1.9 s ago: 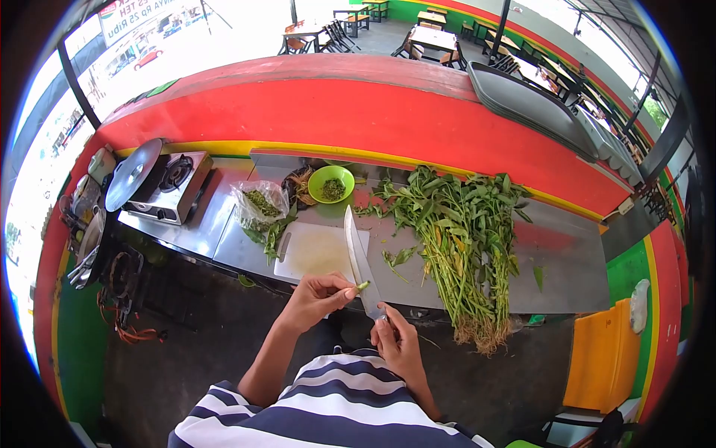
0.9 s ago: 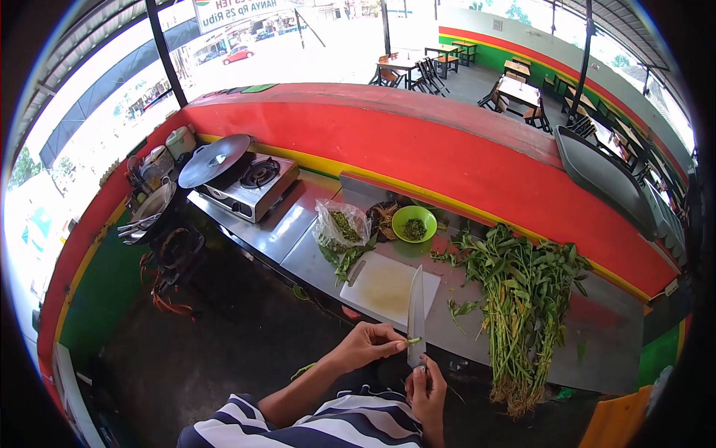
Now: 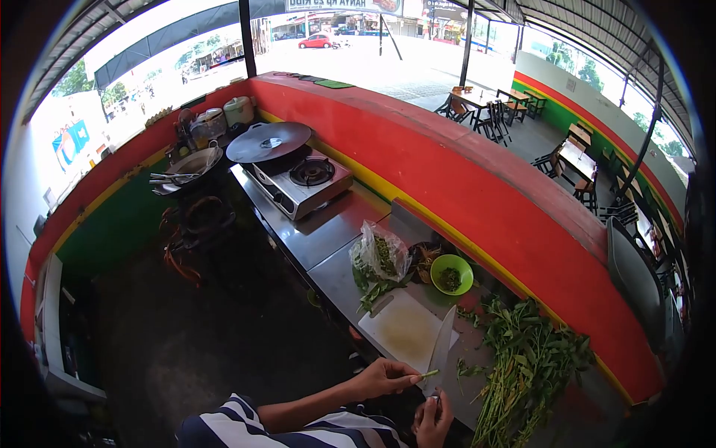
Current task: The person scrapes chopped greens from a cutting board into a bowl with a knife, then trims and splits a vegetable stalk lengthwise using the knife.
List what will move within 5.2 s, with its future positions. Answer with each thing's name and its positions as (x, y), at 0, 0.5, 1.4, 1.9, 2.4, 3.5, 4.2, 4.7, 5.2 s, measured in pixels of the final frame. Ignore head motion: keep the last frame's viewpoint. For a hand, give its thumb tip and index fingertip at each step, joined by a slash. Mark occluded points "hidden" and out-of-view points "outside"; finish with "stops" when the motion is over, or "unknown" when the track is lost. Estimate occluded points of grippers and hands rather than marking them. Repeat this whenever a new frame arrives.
large kitchen knife: (440, 356) (421, 348) (466, 364) (475, 371) (459, 384) (466, 373) (486, 381) (442, 384) (403, 397)
long green vegetable stalk: (427, 375) (411, 363) (460, 380) (466, 381) (466, 370) (455, 393) (467, 404) (435, 390) (388, 406)
left hand: (418, 378)/(422, 380) (402, 366)/(404, 369) (451, 385)/(450, 389) (464, 383)/(459, 388) (465, 372)/(457, 378) (452, 394)/(448, 399) (458, 407)/(459, 408) (435, 391)/(434, 394) (386, 409)/(385, 413)
right hand: (433, 399)/(423, 400) (422, 388)/(417, 383) (455, 407)/(452, 398) (463, 413)/(463, 402) (449, 425)/(447, 412) (453, 418)/(452, 405) (466, 428)/(467, 417) (429, 430)/(430, 419) (386, 440)/(388, 429)

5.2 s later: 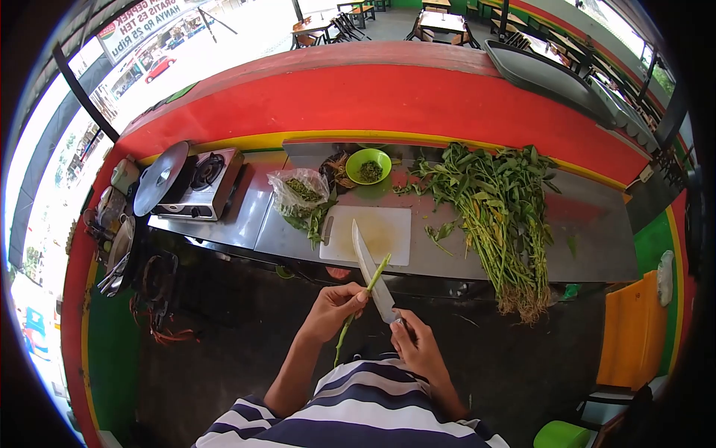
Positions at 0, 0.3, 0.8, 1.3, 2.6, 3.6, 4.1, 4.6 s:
large kitchen knife: (374, 278) (312, 315) (296, 361) (271, 361) (242, 366) (279, 365) (296, 365) (291, 360)
long green vegetable stalk: (366, 293) (312, 333) (291, 357) (267, 362) (249, 375) (282, 374) (297, 374) (292, 365)
left hand: (365, 296)/(370, 302) (310, 339)/(315, 349) (286, 362)/(293, 364) (265, 371)/(274, 372) (244, 385)/(252, 386) (274, 384)/(280, 384) (286, 381)/(291, 383) (280, 374)/(286, 376)
right hand: (392, 326)/(388, 316) (331, 362)/(330, 350) (305, 405)/(308, 394) (286, 399)/(288, 395) (259, 403)/(262, 397) (290, 407)/(292, 398) (302, 406)/(306, 396) (300, 404)/(303, 392)

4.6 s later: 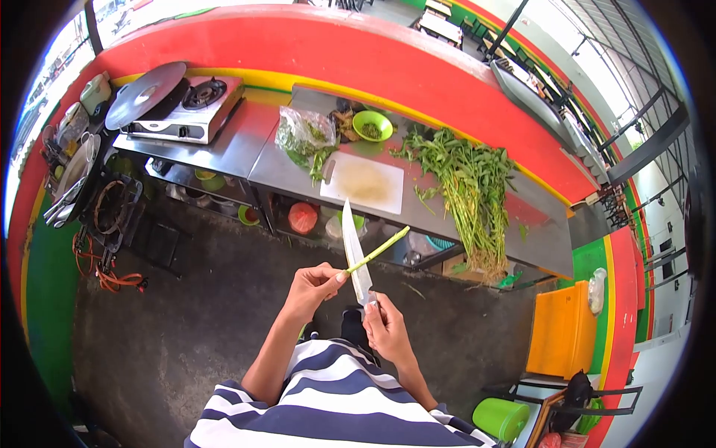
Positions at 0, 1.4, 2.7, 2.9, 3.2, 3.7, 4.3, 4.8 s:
large kitchen knife: (357, 260) (308, 267) (324, 269) (327, 273) (319, 285) (317, 287) (301, 281) (300, 277)
long green vegetable stalk: (359, 264) (307, 263) (326, 279) (330, 280) (322, 280) (317, 286) (308, 292) (310, 287)
left hand: (344, 276)/(347, 279) (300, 279)/(309, 285) (313, 301)/(318, 301) (314, 301)/(320, 302) (309, 302)/(316, 302) (300, 308)/(307, 307) (290, 316)/(298, 316) (287, 306)/(295, 309)
right hand: (368, 307)/(361, 299) (334, 311)/(330, 308) (345, 318)/(338, 316) (345, 321)/(339, 320) (341, 330)/(336, 330) (339, 333)/(332, 331) (321, 329)/(315, 326) (318, 324)/(315, 328)

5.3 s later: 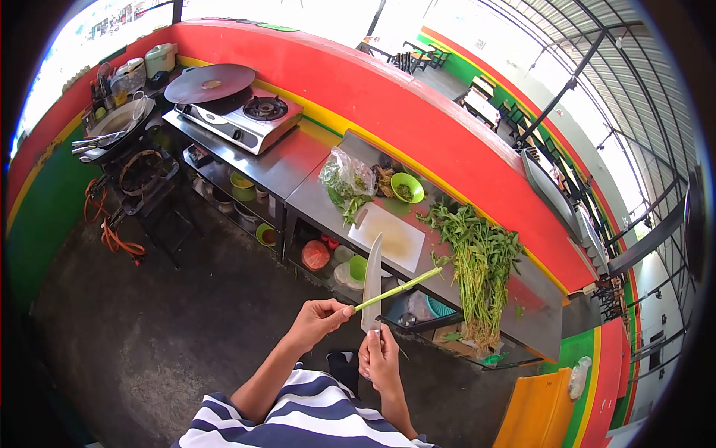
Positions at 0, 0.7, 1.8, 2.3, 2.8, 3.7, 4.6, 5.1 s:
large kitchen knife: (373, 289) (364, 279) (372, 291) (375, 288) (365, 275) (437, 232) (481, 224) (497, 234)
long green vegetable stalk: (376, 299) (371, 301) (378, 301) (378, 299) (367, 264) (446, 227) (487, 226) (496, 241)
left hand: (350, 310)/(352, 317) (343, 310)/(345, 315) (349, 307)/(352, 311) (357, 314)/(359, 317) (356, 283)/(360, 287) (436, 242)/(436, 248) (474, 232)/(471, 237) (482, 246)/(481, 247)
right hand: (370, 332)/(364, 332) (365, 324)/(358, 323) (377, 338)/(370, 337) (379, 333)/(372, 335) (376, 318)/(368, 317) (446, 267)/(439, 267) (480, 255)/(474, 253) (492, 262)/(487, 259)

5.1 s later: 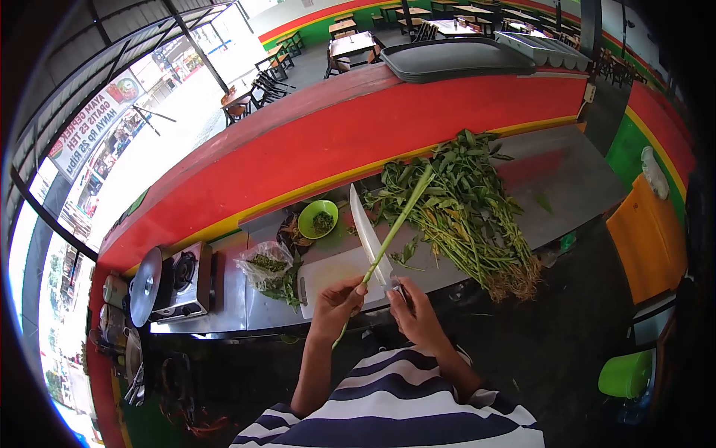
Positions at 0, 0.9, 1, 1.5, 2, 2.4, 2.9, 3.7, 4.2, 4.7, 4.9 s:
large kitchen knife: (371, 244) (365, 253) (367, 250) (361, 254) (363, 255) (360, 256) (369, 246) (363, 256) (360, 264) (359, 277) (357, 280)
long green vegetable stalk: (383, 249) (371, 235) (385, 241) (377, 241) (374, 247) (367, 242) (384, 248) (375, 244) (371, 248) (372, 258) (368, 261)
left hand: (360, 286)/(366, 281) (355, 271)/(361, 265) (359, 277)/(365, 269) (356, 273)/(361, 271) (354, 282)/(357, 279) (349, 275)/(353, 271) (360, 276)/(364, 272) (353, 283)/(358, 276) (351, 289)/(359, 286) (349, 300)/(353, 297) (350, 306)/(353, 302)
right hand: (389, 295)/(387, 288) (391, 300)/(389, 292) (391, 297)/(388, 290) (387, 299)/(384, 291) (386, 298)/(385, 295) (384, 300)/(382, 295) (391, 291)/(389, 288) (387, 302)/(383, 302) (383, 308)/(379, 308) (384, 321)/(381, 322) (383, 323)/(380, 326)

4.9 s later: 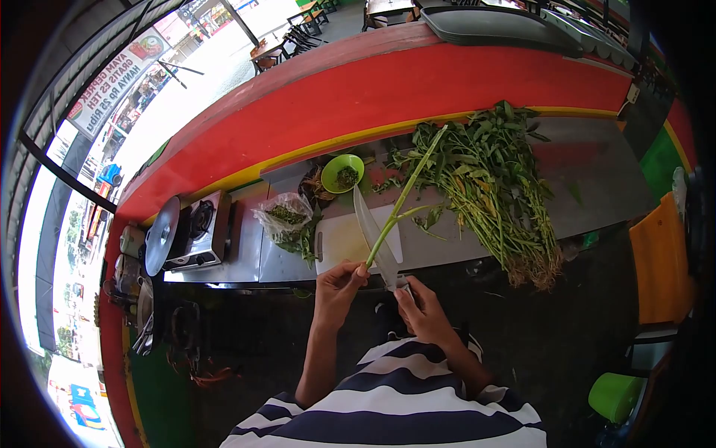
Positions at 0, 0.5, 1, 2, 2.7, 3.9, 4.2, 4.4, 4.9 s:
large kitchen knife: (376, 243) (365, 251) (358, 259) (370, 255) (370, 250) (383, 231) (383, 224) (387, 223) (375, 231)
long green vegetable stalk: (390, 223) (390, 253) (376, 240) (387, 238) (388, 237) (411, 231) (406, 242) (408, 241) (395, 216)
left hand: (365, 270)/(369, 266) (354, 283)/(357, 279) (347, 277)/(351, 276) (365, 278)/(370, 274) (365, 279)/(369, 274) (372, 276)/(374, 267) (369, 268)/(371, 264) (372, 264)/(374, 261) (362, 251)/(366, 247)
right hand: (398, 293)/(394, 295) (382, 301)/(383, 307) (377, 308)/(379, 311) (387, 301)/(386, 304) (390, 299)/(390, 299) (397, 284)/(393, 285) (398, 278)/(394, 282) (399, 275)/(396, 280) (392, 280)/(388, 280)

